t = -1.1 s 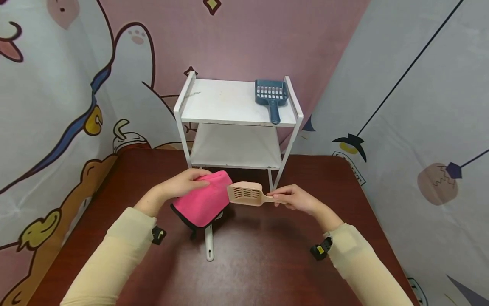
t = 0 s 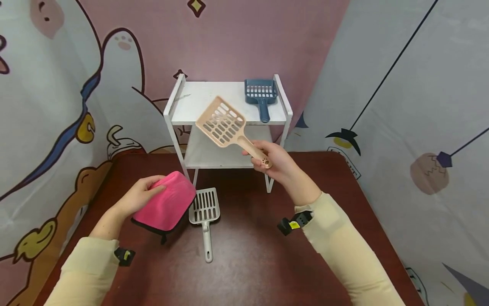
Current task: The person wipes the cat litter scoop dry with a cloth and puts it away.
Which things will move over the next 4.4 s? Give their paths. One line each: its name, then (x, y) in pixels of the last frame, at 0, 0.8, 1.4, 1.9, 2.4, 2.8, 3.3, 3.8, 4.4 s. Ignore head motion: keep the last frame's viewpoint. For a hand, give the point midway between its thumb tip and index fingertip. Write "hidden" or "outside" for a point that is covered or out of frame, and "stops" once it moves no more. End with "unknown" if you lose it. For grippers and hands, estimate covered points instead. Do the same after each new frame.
pink cloth with black trim: (166, 204) (165, 205) (166, 204) (167, 204) (166, 204) (166, 205) (161, 203) (158, 209) (159, 218)
peach litter scoop: (230, 130) (231, 111) (232, 108) (230, 104) (230, 99) stops
left hand: (173, 184) (172, 186) (174, 186) (174, 186) (173, 186) (173, 187) (169, 185) (166, 190) (169, 199)
right hand: (253, 142) (240, 120) (243, 124) (239, 126) (234, 119) (229, 125) (231, 144) (231, 195) (225, 216)

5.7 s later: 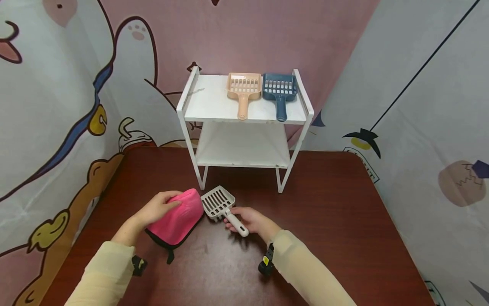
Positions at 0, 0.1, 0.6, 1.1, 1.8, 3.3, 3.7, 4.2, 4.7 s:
pink cloth with black trim: (176, 219) (177, 219) (173, 212) (183, 202) (212, 207) (196, 194) (217, 203) (213, 206) (201, 201)
white litter scoop: (223, 208) (224, 207) (232, 207) (237, 209) (240, 210) (239, 206) (236, 211) stops
left hand: (189, 200) (189, 200) (183, 192) (193, 184) (233, 204) (207, 174) (237, 195) (234, 199) (220, 192)
right hand: (233, 212) (234, 211) (246, 209) (252, 211) (250, 209) (256, 206) (249, 209) stops

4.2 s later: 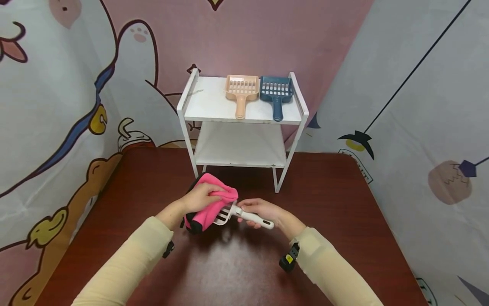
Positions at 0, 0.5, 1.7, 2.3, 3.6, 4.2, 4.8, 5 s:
pink cloth with black trim: (211, 203) (199, 198) (193, 199) (204, 204) (202, 190) (206, 196) (209, 197) (210, 201)
white litter scoop: (231, 211) (231, 208) (239, 203) (237, 207) (239, 211) (239, 211) (235, 213) (235, 213)
left hand: (232, 197) (218, 190) (204, 183) (223, 198) (216, 174) (228, 189) (227, 188) (229, 193)
right hand: (243, 210) (246, 208) (259, 212) (251, 213) (260, 215) stops

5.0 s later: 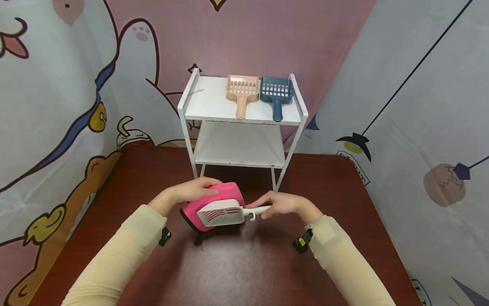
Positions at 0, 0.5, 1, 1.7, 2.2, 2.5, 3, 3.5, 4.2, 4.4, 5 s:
pink cloth with black trim: (209, 200) (200, 206) (190, 203) (171, 197) (171, 199) stops
white litter scoop: (234, 212) (241, 206) (249, 198) (231, 159) (217, 127) (213, 118) (213, 110) (212, 104) (210, 101) (208, 97) (207, 92)
left hand: (229, 192) (219, 189) (201, 185) (173, 180) (173, 182) (172, 182) stops
right hand: (258, 215) (266, 210) (273, 205) (258, 169) (242, 142) (236, 133) (231, 125) (222, 122) (214, 119) stops

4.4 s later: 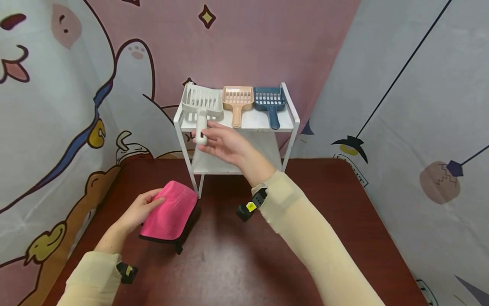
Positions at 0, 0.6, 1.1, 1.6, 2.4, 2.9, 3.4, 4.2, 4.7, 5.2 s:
pink cloth with black trim: (170, 212) (170, 213) (171, 212) (169, 213) (170, 212) (170, 213) (169, 213) (167, 214) (168, 214) (160, 206)
white litter scoop: (202, 109) (201, 103) (202, 103) (201, 102) (202, 99) stops
left hand: (171, 195) (171, 196) (172, 196) (171, 197) (170, 196) (171, 196) (170, 196) (168, 198) (168, 197) (160, 189)
right hand: (205, 127) (206, 128) (201, 138) (198, 129) (199, 134) (201, 137) (202, 135) (201, 125) (205, 129) (217, 147)

